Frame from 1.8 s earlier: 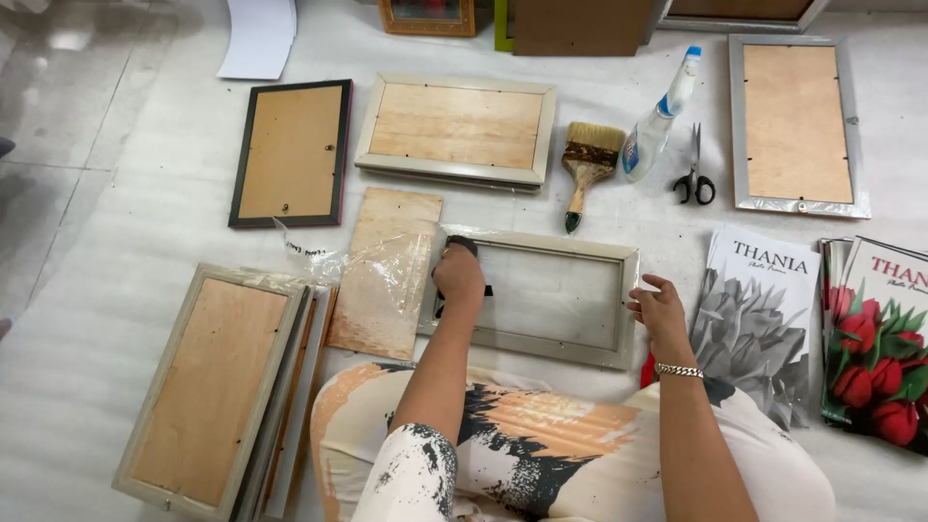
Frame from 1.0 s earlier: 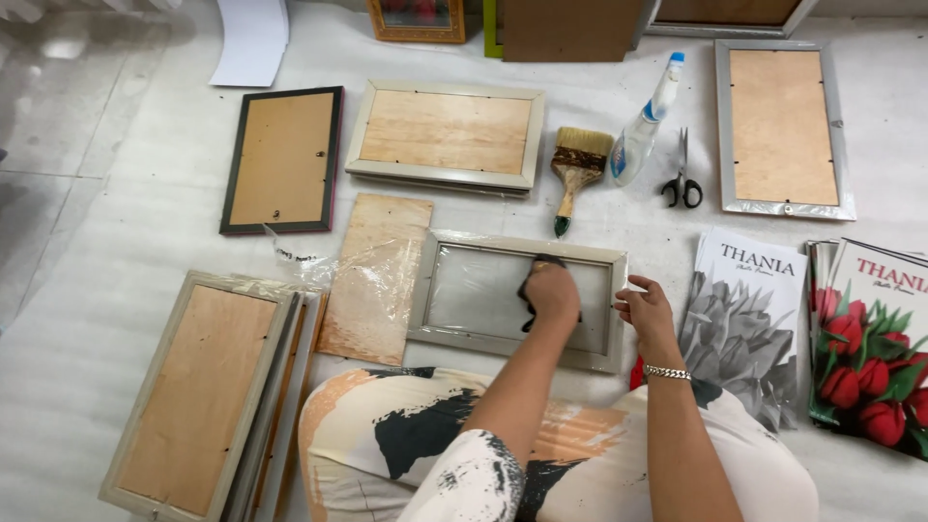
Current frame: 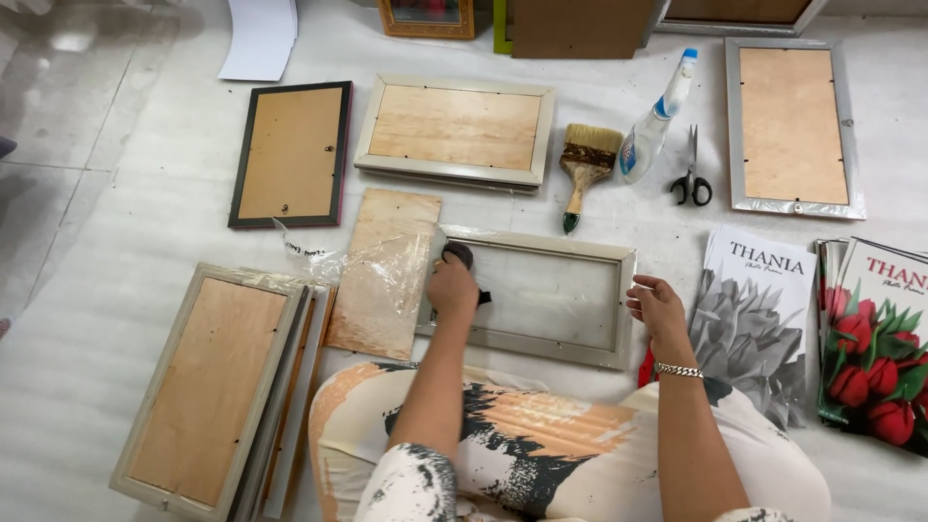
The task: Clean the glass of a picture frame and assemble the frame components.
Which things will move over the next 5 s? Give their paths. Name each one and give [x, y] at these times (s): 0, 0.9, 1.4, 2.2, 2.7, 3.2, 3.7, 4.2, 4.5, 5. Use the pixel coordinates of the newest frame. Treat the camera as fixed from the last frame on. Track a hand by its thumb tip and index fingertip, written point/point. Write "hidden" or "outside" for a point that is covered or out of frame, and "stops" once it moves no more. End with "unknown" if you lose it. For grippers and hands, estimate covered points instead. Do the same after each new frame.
dark cleaning cloth: [458, 260] [463, 278] [574, 312] [583, 330] [452, 316] [465, 254] [450, 310] [467, 266] [462, 277] [470, 260]
left hand: [455, 268]/[445, 255] [462, 289]/[454, 277] [565, 311]/[570, 309] [608, 317]/[606, 333] [438, 318]/[449, 308] [465, 257]/[463, 262] [446, 312]/[445, 320] [467, 263]/[469, 272] [457, 280]/[456, 285] [469, 261]/[462, 261]
right hand: [637, 289]/[636, 279] [639, 289]/[638, 277] [640, 291]/[639, 279] [637, 290]/[635, 279] [636, 291]/[635, 279] [635, 291]/[643, 278] [621, 309]/[625, 293] [618, 312]/[627, 294] [623, 308]/[632, 293] [628, 310]/[644, 288]

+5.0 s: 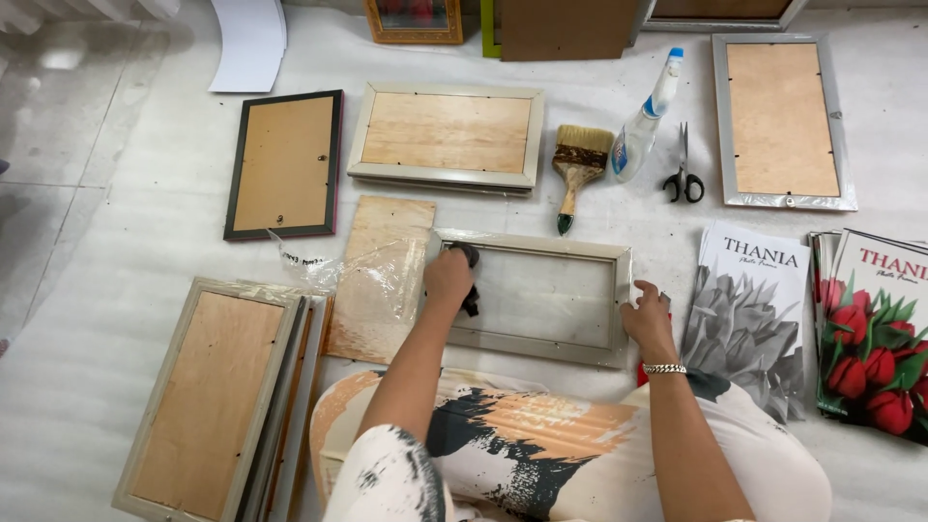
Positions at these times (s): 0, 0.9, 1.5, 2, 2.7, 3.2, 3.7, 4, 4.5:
dark cleaning cloth: [464, 265] [463, 262] [460, 277] [461, 320] [475, 316] [501, 267] [523, 270] [534, 302] [552, 267]
left hand: [463, 267]/[456, 267] [461, 265]/[456, 264] [454, 280]/[450, 276] [458, 327]/[453, 319] [470, 323]/[481, 315] [500, 266]/[510, 260] [520, 267]/[535, 259] [532, 297]/[546, 295] [550, 264]/[559, 261]
right hand: [623, 309]/[637, 287] [621, 311]/[624, 299] [621, 311]/[623, 300] [621, 308]/[619, 299] stops

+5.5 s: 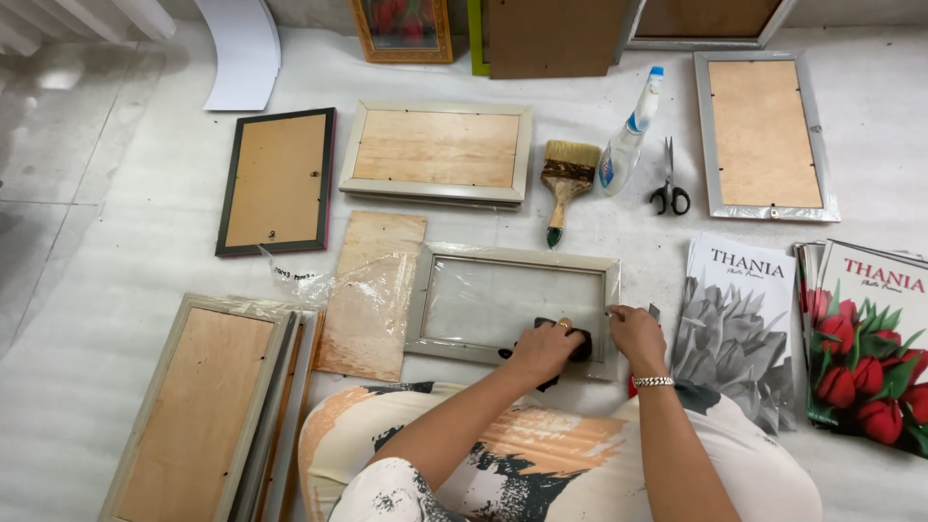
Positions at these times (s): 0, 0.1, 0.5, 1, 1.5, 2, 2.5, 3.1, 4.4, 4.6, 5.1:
dark cleaning cloth: [570, 345] [572, 333] [585, 293] [584, 298] [586, 341] [588, 296] [576, 354] [570, 312] [525, 281] [504, 335] [502, 276]
left hand: [565, 345]/[575, 342] [568, 333]/[577, 329] [583, 299]/[589, 295] [584, 302]/[589, 288] [585, 339]/[590, 335] [592, 296]/[594, 297] [569, 358]/[580, 360] [567, 314]/[580, 312] [520, 287]/[537, 275] [500, 340]/[517, 329] [497, 278]/[514, 270]

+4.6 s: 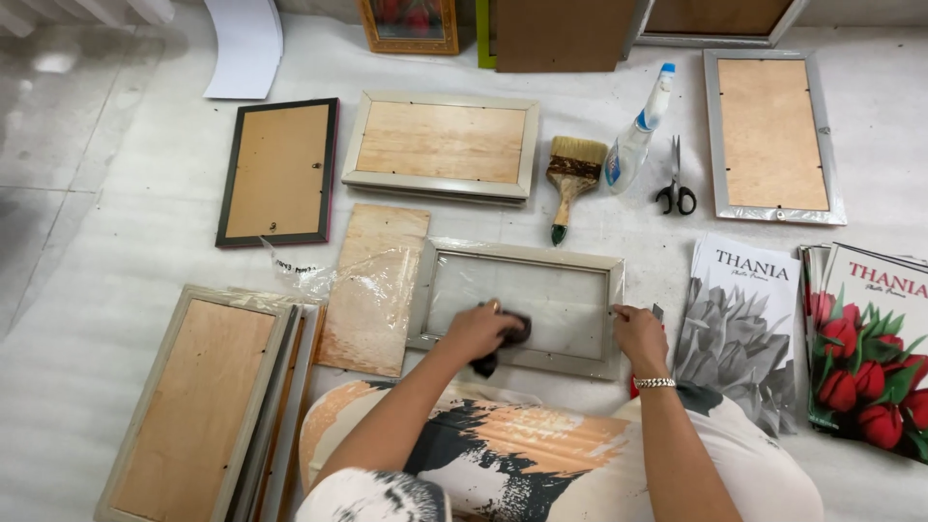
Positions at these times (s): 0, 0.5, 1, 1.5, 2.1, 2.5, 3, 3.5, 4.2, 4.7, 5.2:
dark cleaning cloth: [505, 332] [504, 272] [478, 306] [459, 323] [452, 293] [452, 300] [446, 326] [454, 269] [470, 277] [480, 323] [488, 315]
left hand: [500, 337]/[517, 326] [498, 275]/[515, 267] [471, 312]/[491, 303] [452, 328]/[468, 316] [450, 299]/[455, 284] [447, 305]/[454, 290] [443, 331]/[443, 315] [451, 269]/[448, 268] [466, 274]/[464, 271] [480, 330]/[478, 314] [488, 322]/[486, 308]

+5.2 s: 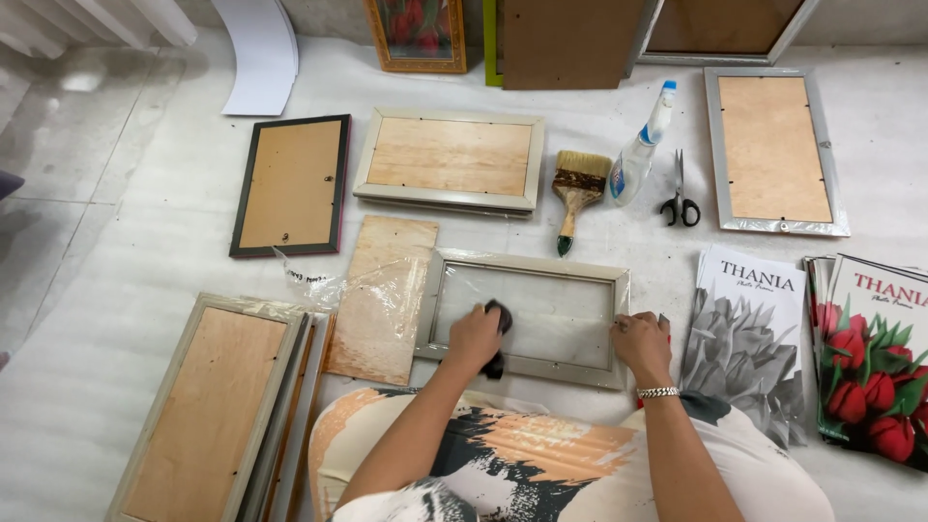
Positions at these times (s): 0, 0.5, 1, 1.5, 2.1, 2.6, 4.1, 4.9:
dark cleaning cloth: [496, 322] [510, 285] [527, 335] [547, 354] [565, 329] [580, 295] [594, 295] [594, 299]
left hand: [495, 329]/[494, 315] [508, 285]/[518, 275] [520, 336]/[538, 327] [544, 360]/[555, 357] [569, 329]/[569, 330] [577, 296]/[585, 292] [594, 295]/[600, 293] [592, 303]/[598, 302]

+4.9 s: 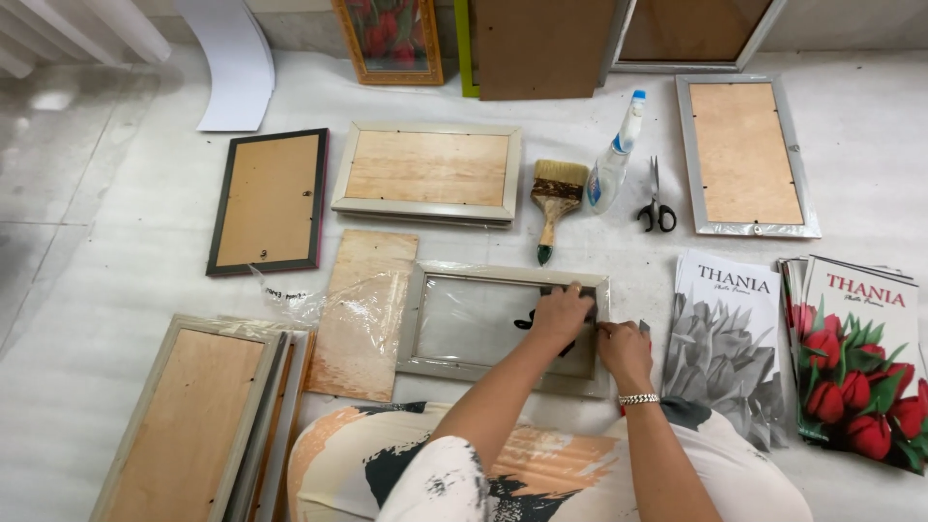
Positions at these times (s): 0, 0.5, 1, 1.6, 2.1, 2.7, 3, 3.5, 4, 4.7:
dark cleaning cloth: [577, 306] [575, 322] [575, 373] [566, 322] [553, 307] [529, 337] [540, 304] [512, 312] [482, 362] [459, 358]
left hand: [575, 310]/[580, 310] [573, 326]/[581, 321] [574, 373]/[580, 375] [562, 333]/[578, 320] [548, 313]/[563, 303] [526, 344]/[542, 330] [537, 309]/[548, 294] [510, 317]/[525, 307] [476, 369]/[494, 358] [451, 365]/[467, 352]

